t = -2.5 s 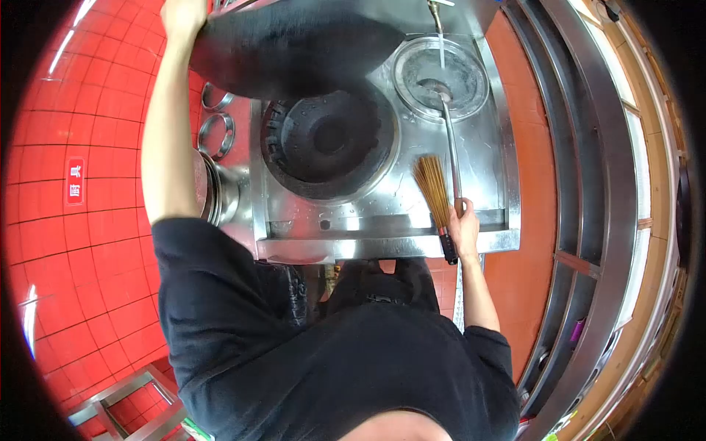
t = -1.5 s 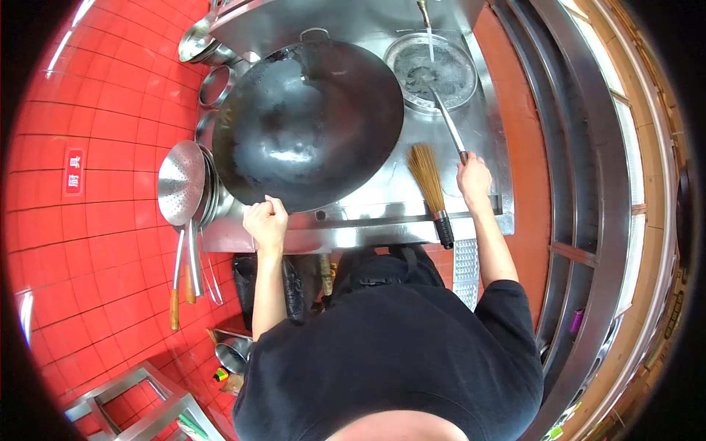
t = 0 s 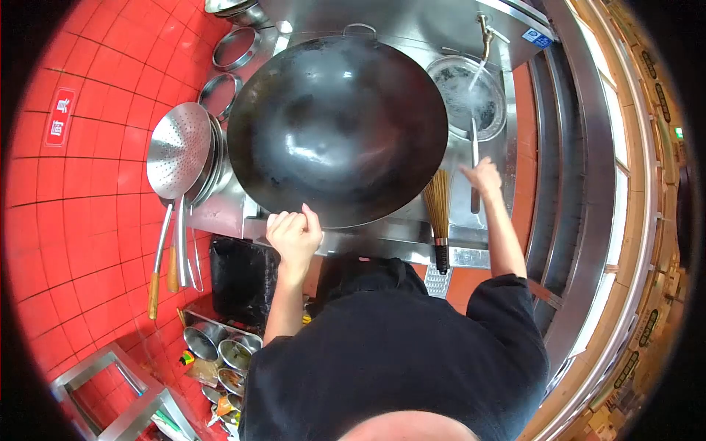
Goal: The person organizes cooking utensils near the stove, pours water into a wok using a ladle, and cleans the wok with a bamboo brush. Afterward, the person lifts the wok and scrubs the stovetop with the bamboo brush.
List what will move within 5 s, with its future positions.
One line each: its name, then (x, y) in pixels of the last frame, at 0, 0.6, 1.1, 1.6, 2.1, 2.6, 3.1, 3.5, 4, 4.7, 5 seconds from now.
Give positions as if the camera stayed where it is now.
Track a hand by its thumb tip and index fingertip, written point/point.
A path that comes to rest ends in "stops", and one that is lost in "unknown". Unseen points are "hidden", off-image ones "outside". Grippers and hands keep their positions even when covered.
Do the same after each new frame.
long steel ladle with wooden handle: (474, 146) (498, 145) (528, 140) (501, 142) (504, 163) (482, 144) (477, 139) (492, 149) (378, 187) (178, 219) (177, 218)
left hand: (303, 207)/(304, 232) (307, 208)/(305, 233) (300, 207)/(301, 231) (299, 207)/(301, 230) (302, 207)/(300, 231) (303, 206)/(302, 230) (311, 211)/(299, 232) (313, 227)/(298, 227) (314, 343)/(310, 331) (174, 299)/(184, 305) (180, 289)/(190, 289)
right hand: (464, 164)/(487, 162) (494, 189)/(497, 201) (528, 180)/(514, 195) (498, 177)/(481, 194) (497, 194)/(486, 211) (489, 176)/(495, 183) (489, 181)/(498, 181) (480, 212)/(484, 222) (343, 279)/(340, 296) (161, 267)/(167, 279) (178, 270)/(189, 278)

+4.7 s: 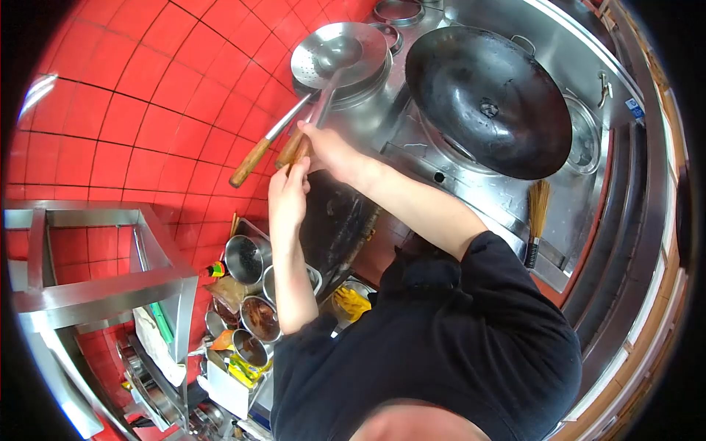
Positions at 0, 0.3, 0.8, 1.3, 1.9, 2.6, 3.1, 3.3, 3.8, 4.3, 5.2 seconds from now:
bamboo wok brush: (536, 220) (536, 220) (539, 216) (547, 223) (524, 214) (531, 206) (582, 219) (552, 229) (576, 213) (474, 206) (509, 212)
left hand: (304, 160)/(308, 175) (310, 158)/(315, 167) (328, 163)/(339, 153) (463, 177)/(455, 164) (472, 159)/(458, 151) (467, 152)/(464, 154) (467, 152)/(461, 155) (466, 152)/(462, 154) (469, 153)/(464, 155) (475, 156)/(465, 159) (473, 157)/(466, 162)
right hand: (302, 124)/(293, 144) (323, 136)/(318, 157) (514, 239)/(529, 241) (552, 244)/(558, 249) (540, 239)/(545, 228) (543, 228)/(548, 220) (585, 236)/(589, 233) (562, 254)/(566, 246) (577, 232)/(581, 228) (472, 213)/(477, 202) (511, 234)/(521, 222)

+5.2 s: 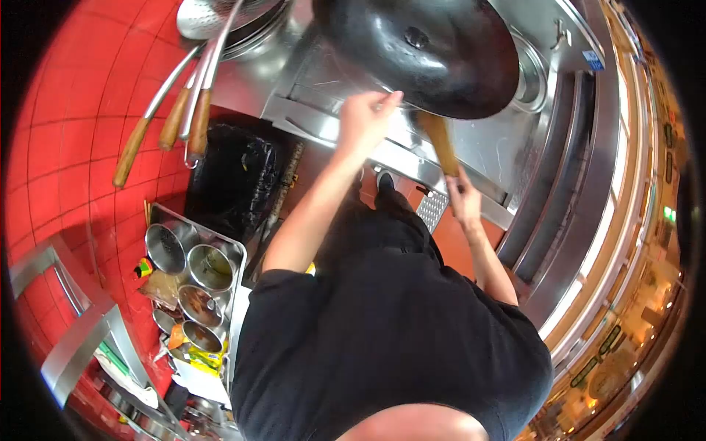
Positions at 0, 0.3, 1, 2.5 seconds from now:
large black wok: (417, 44) (437, 46) (458, 57) (458, 57)
bamboo wok brush: (442, 149) (476, 157) (519, 158) (481, 184)
right hand: (449, 176)/(459, 163) (471, 180)/(481, 175) (511, 174)/(517, 170) (489, 212)/(492, 202)

